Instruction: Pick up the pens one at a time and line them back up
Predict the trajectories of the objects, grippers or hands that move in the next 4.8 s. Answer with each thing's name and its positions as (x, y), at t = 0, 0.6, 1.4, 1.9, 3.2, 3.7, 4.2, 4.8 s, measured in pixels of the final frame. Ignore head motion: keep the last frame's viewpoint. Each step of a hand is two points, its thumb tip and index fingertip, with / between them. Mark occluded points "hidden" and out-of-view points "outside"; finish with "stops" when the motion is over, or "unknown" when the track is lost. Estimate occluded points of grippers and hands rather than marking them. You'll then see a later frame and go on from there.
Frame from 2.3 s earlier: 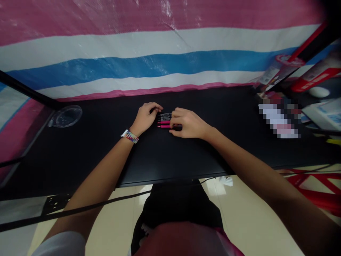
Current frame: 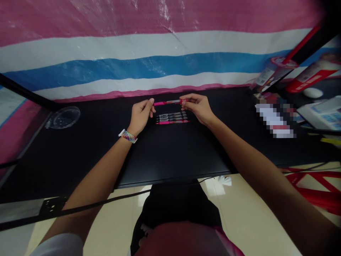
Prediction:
left hand: (154, 97)/(154, 112) (153, 101)/(153, 100) (161, 106)/(157, 96) (160, 105)/(160, 105) (160, 103)/(158, 100) (162, 103)/(160, 101) (162, 104)/(161, 102) (164, 104)/(162, 103)
right hand: (180, 103)/(181, 100) (189, 99)/(189, 95) (181, 103)/(180, 101) (181, 104)/(180, 100) (187, 96)/(176, 94) (187, 91)/(177, 95) (187, 90)/(177, 96) (188, 87)/(175, 94)

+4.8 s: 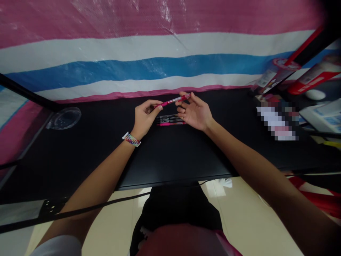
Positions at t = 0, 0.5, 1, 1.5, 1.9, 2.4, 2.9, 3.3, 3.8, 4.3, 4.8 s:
pink gel pen: (172, 101) (172, 105) (173, 112) stops
pink gel pen: (173, 124) (173, 124) (173, 124) (173, 124) (170, 127) (171, 117) (171, 106) (172, 106) (172, 104) (170, 104) (171, 100)
left hand: (165, 106)/(162, 104) (162, 107)/(161, 105) (161, 114)/(163, 113) (159, 112)/(163, 113) (158, 111)/(161, 112) (169, 116)/(168, 116) (163, 107)/(163, 107) (159, 104)/(161, 113) (161, 104)/(158, 108) (162, 104)/(156, 106) (155, 101)/(153, 101)
right hand: (189, 88)/(176, 95) (182, 103)/(182, 102) (184, 112)/(180, 112) (183, 110)/(180, 112) (171, 126)/(171, 128) (172, 119)/(169, 117) (180, 103)/(180, 103) (178, 105)/(178, 103) (180, 105)/(179, 101) (180, 104)/(179, 101) (188, 99)/(187, 96)

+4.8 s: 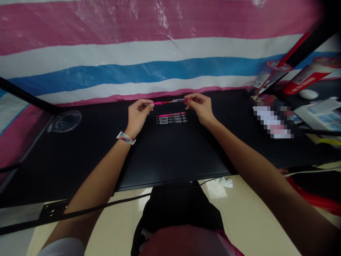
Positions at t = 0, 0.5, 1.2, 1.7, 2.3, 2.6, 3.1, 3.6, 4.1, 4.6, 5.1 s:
pink gel pen: (169, 102) (168, 105) (168, 105) (169, 104) (169, 106) (169, 101) (171, 99) (170, 101) (170, 101) (169, 101) (171, 110)
left hand: (154, 103)/(153, 103) (156, 103)/(154, 112) (163, 110)/(153, 93) (158, 103)/(157, 106) (161, 107)/(160, 106) (159, 104)/(157, 103) (161, 104)/(159, 102) (160, 103)/(157, 102) (159, 104)/(157, 102) (158, 104)/(157, 101) (159, 112)/(162, 110)
right hand: (186, 100)/(185, 97) (180, 105)/(179, 101) (180, 104)/(178, 101) (178, 105)/(178, 102) (179, 105)/(178, 102) (186, 96)/(175, 99) (187, 92)/(173, 97) (186, 92)/(174, 96) (185, 93)/(174, 95) (182, 95)/(174, 98) (183, 109)/(176, 108)

